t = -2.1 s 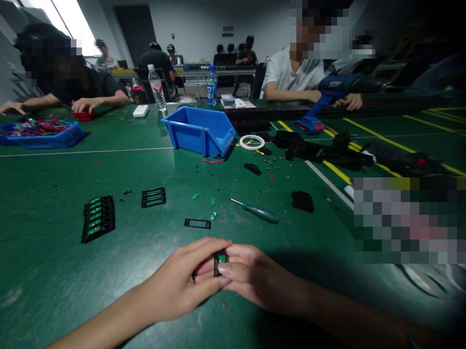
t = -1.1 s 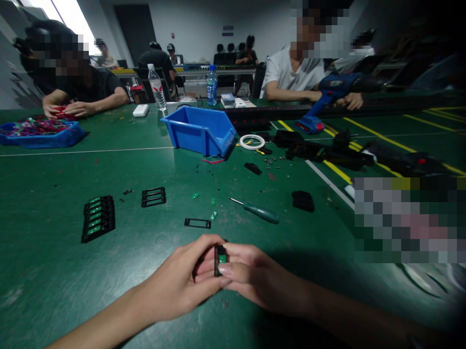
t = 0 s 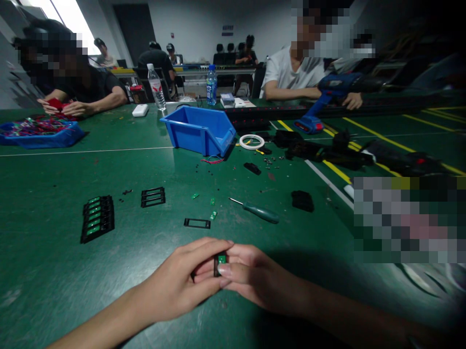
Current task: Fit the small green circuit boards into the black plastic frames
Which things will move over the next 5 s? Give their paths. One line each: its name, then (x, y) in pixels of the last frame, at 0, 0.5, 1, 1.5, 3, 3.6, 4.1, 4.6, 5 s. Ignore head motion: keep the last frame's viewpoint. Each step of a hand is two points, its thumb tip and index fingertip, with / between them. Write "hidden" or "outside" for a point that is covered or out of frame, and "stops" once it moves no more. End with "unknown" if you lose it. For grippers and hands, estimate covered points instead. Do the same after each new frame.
right hand: (221, 274)/(205, 278) (221, 276)/(207, 290) (217, 276)/(205, 289) (217, 276)/(200, 287) (215, 268)/(199, 267) (215, 268)/(205, 273) (221, 264)/(211, 273) stops

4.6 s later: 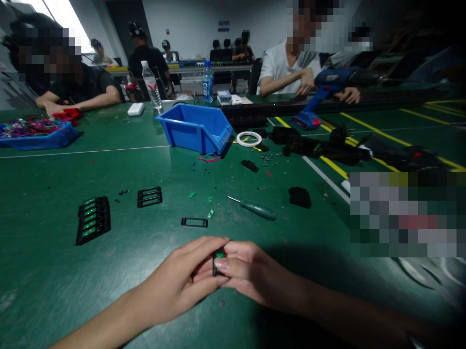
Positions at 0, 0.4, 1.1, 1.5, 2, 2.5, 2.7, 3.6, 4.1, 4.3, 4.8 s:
black plastic frame with green circuit board: (219, 260) (218, 260) (218, 261) (219, 262) (218, 263) (219, 263) (219, 263) (219, 263) (218, 256) (219, 241) (223, 219)
left hand: (221, 282)/(232, 244) (222, 282)/(235, 243) (221, 283)/(233, 244) (221, 282)/(234, 245) (223, 284)/(236, 247) (221, 284)/(236, 248) (222, 283)/(236, 248) (221, 283)/(234, 244) (225, 272)/(228, 233) (230, 254)/(229, 217) (235, 233)/(233, 211)
right hand: (217, 265)/(206, 272) (218, 267)/(206, 274) (217, 268)/(205, 278) (216, 270)/(202, 275) (213, 271)/(199, 271) (213, 273)/(197, 266) (213, 272)/(196, 265) (215, 271)/(200, 275) (215, 261)/(201, 263) (216, 244)/(203, 240) (218, 223)/(206, 217)

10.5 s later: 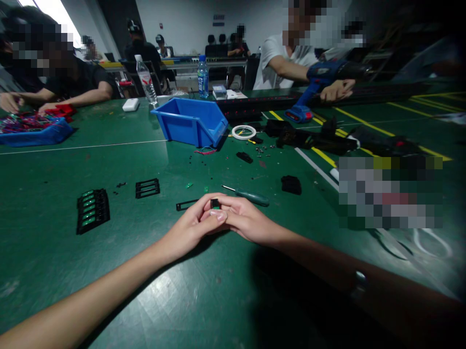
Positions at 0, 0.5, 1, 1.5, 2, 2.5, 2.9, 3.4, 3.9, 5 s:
left hand: (226, 214)/(231, 199) (225, 215)/(230, 197) (225, 214)/(230, 196) (226, 217)/(229, 196) (226, 218)/(229, 197) (226, 216)/(230, 198) (229, 220)/(228, 196) (219, 218)/(220, 202) (219, 219)/(220, 208) (219, 218)/(220, 206)
right hand: (211, 216)/(201, 212) (211, 216)/(203, 215) (211, 216)/(203, 215) (210, 216)/(203, 218) (210, 217)/(208, 220) (210, 216)/(205, 217) (211, 214)/(204, 216) (217, 205)/(206, 211) stops

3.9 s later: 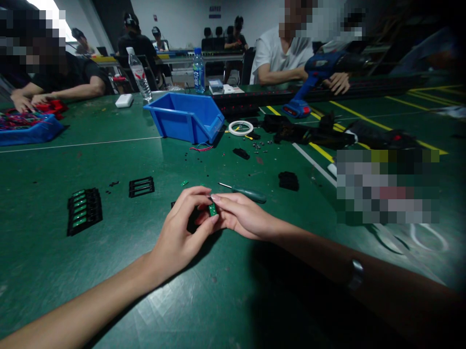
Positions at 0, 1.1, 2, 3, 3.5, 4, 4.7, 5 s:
right hand: (211, 198)/(202, 206) (210, 200)/(203, 207) (211, 201)/(204, 207) (212, 202)/(203, 214) (211, 206)/(205, 220) (211, 205)/(208, 218) stops

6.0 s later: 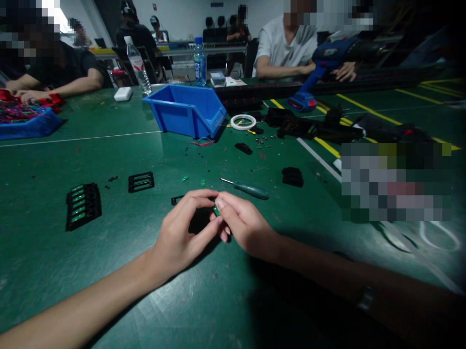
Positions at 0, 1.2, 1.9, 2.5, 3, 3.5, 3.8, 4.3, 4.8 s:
left hand: (218, 219)/(216, 208) (215, 216)/(216, 207) (217, 217)/(218, 205) (216, 216)/(221, 195) (217, 217)/(224, 195) (216, 216)/(219, 202) stops
right hand: (215, 200)/(210, 215) (211, 212)/(206, 208) (208, 212)/(197, 204) (208, 210)/(201, 208) (208, 208)/(204, 208) (209, 210)/(204, 207) (215, 209)/(211, 208) (215, 193)/(204, 206) (215, 194)/(203, 206)

